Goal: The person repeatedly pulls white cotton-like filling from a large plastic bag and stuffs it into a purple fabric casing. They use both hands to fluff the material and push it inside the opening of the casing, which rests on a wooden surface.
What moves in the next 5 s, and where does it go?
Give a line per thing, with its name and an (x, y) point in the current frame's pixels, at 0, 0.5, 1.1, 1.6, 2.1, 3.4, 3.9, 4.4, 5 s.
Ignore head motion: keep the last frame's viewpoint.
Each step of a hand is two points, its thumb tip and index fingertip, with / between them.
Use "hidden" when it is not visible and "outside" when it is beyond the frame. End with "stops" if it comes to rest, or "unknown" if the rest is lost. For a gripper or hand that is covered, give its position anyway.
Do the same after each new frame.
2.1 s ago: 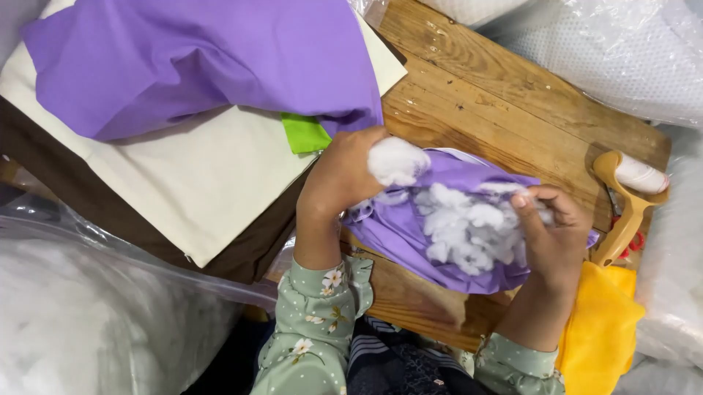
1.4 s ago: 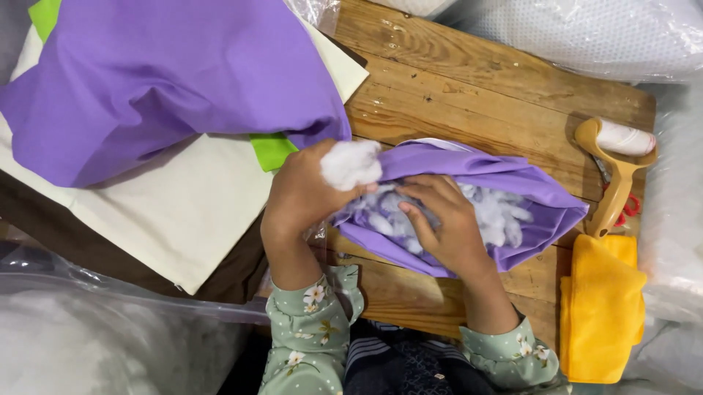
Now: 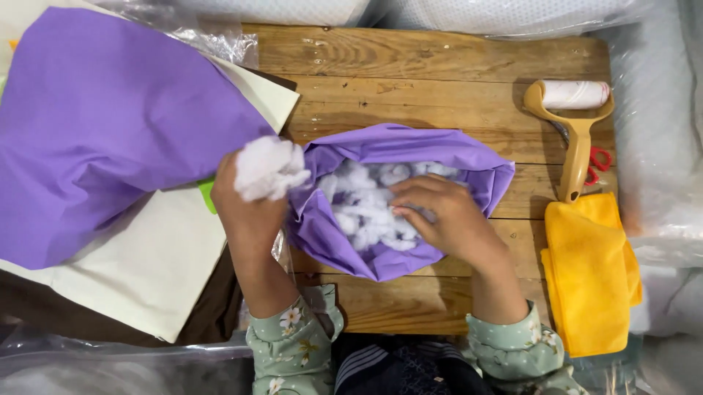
large clump of white filling: (270, 168) (383, 175) (382, 179) (307, 166) (390, 168) (374, 193) (369, 168) (374, 171) (342, 169)
left hand: (288, 166)/(262, 153) (411, 202)/(395, 157) (401, 200)/(401, 145) (357, 151)/(363, 147) (404, 175)/(397, 164) (377, 207)/(390, 179) (377, 175)/(374, 156) (371, 182)/(371, 160) (365, 181)/(364, 159)
right hand: (397, 208)/(390, 208) (448, 178)/(445, 149) (411, 219)/(420, 173) (483, 160)/(483, 150) (423, 190)/(421, 181) (475, 160)/(481, 155) (405, 211)/(395, 201) (396, 213)/(395, 197) (394, 203)/(400, 192)

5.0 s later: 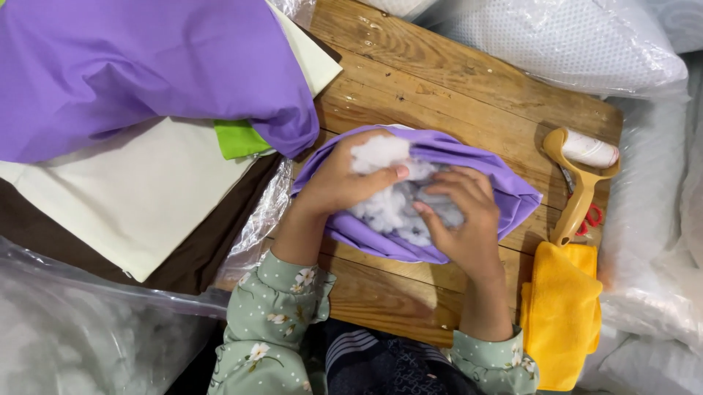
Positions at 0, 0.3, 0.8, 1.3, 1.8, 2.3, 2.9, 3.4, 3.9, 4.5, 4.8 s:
large clump of white filling: (380, 155) (404, 190) (403, 174) (369, 164) (394, 174) (404, 179) (386, 139) (416, 182) (426, 190) (382, 147) (380, 131)
left hand: (399, 173)/(405, 152) (424, 210)/(432, 187) (430, 200)/(423, 164) (375, 185)/(391, 161) (389, 189)/(413, 162) (397, 193)/(414, 178) (397, 149)/(386, 134) (418, 193)/(421, 183) (414, 190)/(425, 189) (398, 157)/(399, 113) (380, 148)/(376, 86)
right hand: (415, 204)/(425, 194) (427, 210)/(443, 188) (450, 194)/(468, 192) (500, 179)/(496, 175) (421, 222)/(432, 215) (446, 189)/(454, 185) (439, 184)/(437, 178) (436, 205)/(468, 163) (465, 192)/(469, 183) (384, 211)/(396, 214) (378, 219)/(380, 214)

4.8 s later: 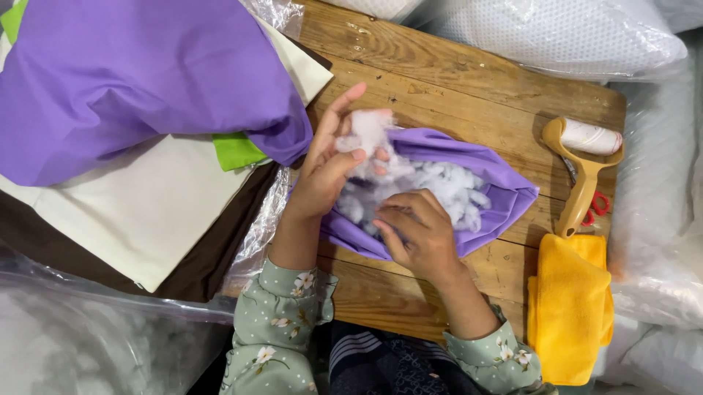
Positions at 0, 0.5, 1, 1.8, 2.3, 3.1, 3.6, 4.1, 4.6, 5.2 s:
large clump of white filling: (367, 133) (413, 187) (387, 174) (373, 180) hidden hidden hidden hidden hidden hidden
left hand: (367, 149)/(361, 88) (411, 192)/(427, 152) (394, 172)/(405, 164) (354, 175)/(362, 174) (395, 191)/(387, 173) (424, 222)/(439, 179) (438, 221)/(445, 208) (402, 197)/(407, 183) (399, 186)/(404, 177) (381, 182)/(381, 169)
right hand: (373, 219)/(375, 214) (420, 200)/(452, 162) (461, 177)/(469, 174) (493, 171)/(507, 169) (405, 190)/(414, 178) (536, 171)/(543, 167) (540, 199)/(537, 231) (481, 205)/(494, 199) (443, 204)/(433, 195) (415, 219)/(418, 189)

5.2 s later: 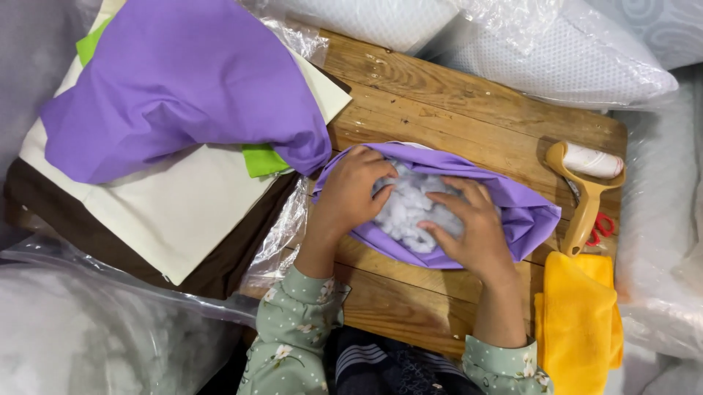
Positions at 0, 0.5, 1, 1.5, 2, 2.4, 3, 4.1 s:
small clump of white filling: hidden hidden hidden hidden hidden outside outside (428, 178)
left hand: (393, 190)/(393, 178) (395, 194)/(396, 177) (378, 236)/(384, 227) outside outside outside outside (424, 182)/(423, 170)
right hand: (424, 225)/(427, 196) (410, 229)/(412, 190) (425, 221)/(426, 197) (330, 291)/(329, 290) outside outside outside (441, 200)/(468, 181)

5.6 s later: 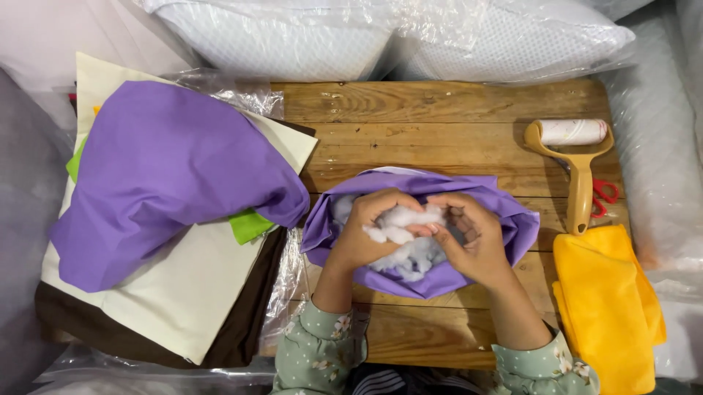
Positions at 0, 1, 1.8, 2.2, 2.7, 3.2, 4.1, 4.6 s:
small clump of white filling: (401, 221) (351, 222) (389, 220) (353, 210) (362, 214) (375, 211) (383, 210) (384, 223)
left hand: (426, 229)/(423, 209) (374, 219)/(362, 215) (404, 228)/(403, 214) (374, 210)/(364, 202) (388, 218)/(387, 201) (395, 217)/(395, 197) (402, 212)/(398, 214) (396, 231)/(399, 217)
right hand: (430, 221)/(431, 196) (529, 186)/(524, 183) (408, 244)/(424, 203) (436, 217)/(438, 215) (421, 237)/(412, 231) (410, 233)/(409, 230) (431, 222)/(442, 191) (446, 207)/(446, 212)

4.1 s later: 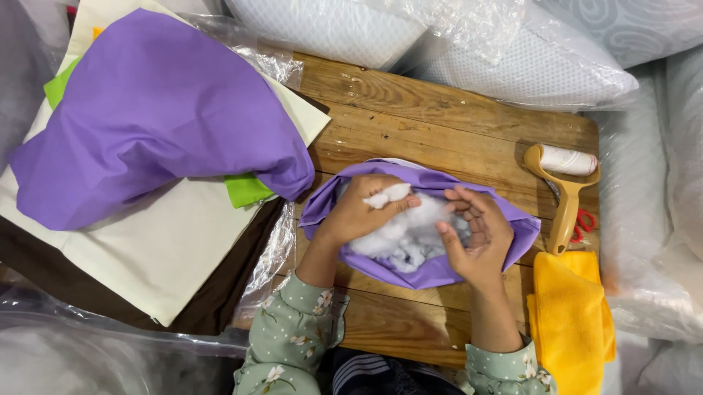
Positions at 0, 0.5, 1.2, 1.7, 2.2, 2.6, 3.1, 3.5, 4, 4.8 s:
small clump of white filling: (392, 199) (393, 211) (397, 211) (386, 200) (375, 183) (402, 210) (358, 188) (376, 213) (393, 203) (410, 214)
left hand: (411, 203)/(406, 205) (405, 219)/(410, 207) (408, 222)/(409, 207) (404, 208)/(403, 203) (401, 200)/(400, 167) (413, 230)/(419, 212) (382, 199)/(384, 173) (389, 253)/(400, 190) (408, 235)/(413, 179) (403, 224)/(402, 218)
right hand: (439, 217)/(456, 188) (455, 205)/(456, 209) (467, 216)/(442, 195) (431, 215)/(426, 213) (401, 226)/(401, 217) (417, 220)/(428, 192) (435, 204)/(436, 203) (419, 222)/(409, 216) (419, 228)/(429, 197) (455, 210)/(456, 209)

